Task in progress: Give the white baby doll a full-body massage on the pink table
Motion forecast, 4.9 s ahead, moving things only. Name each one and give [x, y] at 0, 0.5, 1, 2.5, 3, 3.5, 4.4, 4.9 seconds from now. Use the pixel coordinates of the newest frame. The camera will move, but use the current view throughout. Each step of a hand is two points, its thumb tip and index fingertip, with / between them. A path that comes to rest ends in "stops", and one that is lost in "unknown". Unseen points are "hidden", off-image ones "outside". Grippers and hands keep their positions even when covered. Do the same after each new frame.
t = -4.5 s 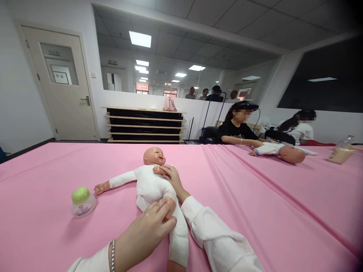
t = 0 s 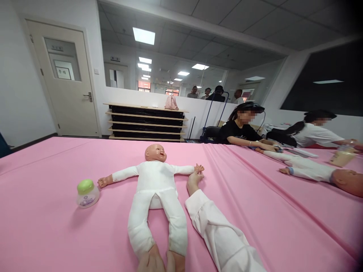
right hand: [199, 169]/[198, 166] [196, 169]/[199, 166] [191, 166]/[197, 162] [195, 168]/[198, 166] [192, 170]/[201, 169] [193, 172]/[199, 167] [173, 187]/[167, 178] [173, 188]/[167, 179]

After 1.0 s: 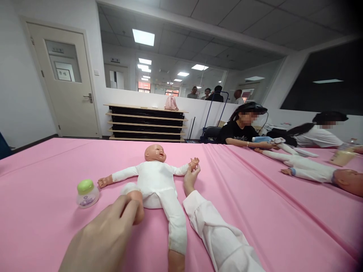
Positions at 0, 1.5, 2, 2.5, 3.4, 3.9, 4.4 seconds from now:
right hand: [191, 166]/[196, 162] [195, 168]/[197, 166] [191, 170]/[200, 169] [192, 172]/[199, 167] [172, 187]/[166, 178] stops

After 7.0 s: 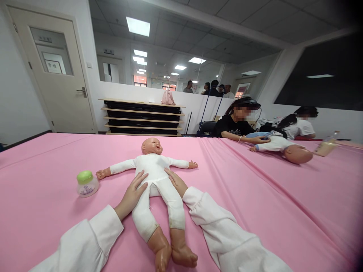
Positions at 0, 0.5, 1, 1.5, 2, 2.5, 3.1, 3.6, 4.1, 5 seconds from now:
left hand: [147, 182]/[148, 173] [147, 182]/[148, 173] [147, 182]/[148, 173] [147, 182]/[148, 173] [147, 181]/[148, 173] [147, 182]/[148, 174] [146, 183]/[148, 175] [163, 168]/[166, 167] [189, 166]/[190, 161] [190, 163]/[189, 164]

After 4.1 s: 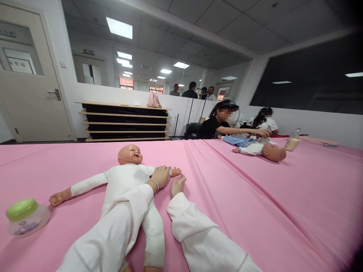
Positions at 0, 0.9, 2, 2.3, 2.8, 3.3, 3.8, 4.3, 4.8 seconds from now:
left hand: [171, 173]/[172, 167] [171, 170]/[171, 171] [172, 170]/[171, 171] [169, 168]/[172, 167] [165, 173]/[168, 172] [91, 191]/[98, 180] [70, 188]/[60, 188] [77, 189]/[71, 178] [71, 190]/[65, 183]
right hand: [179, 171]/[178, 172] [174, 170]/[171, 170] [168, 176]/[171, 168] [172, 170]/[179, 168] [178, 171]/[187, 169] [174, 174]/[173, 167] [156, 161]/[154, 153] [74, 184]/[73, 171] [67, 189]/[65, 179]

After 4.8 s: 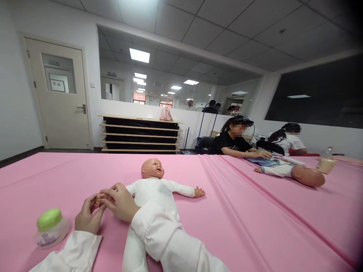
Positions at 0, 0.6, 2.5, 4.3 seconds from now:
left hand: [105, 202]/[98, 195] [106, 202]/[105, 190] [99, 200]/[96, 189] [94, 205]/[90, 199]

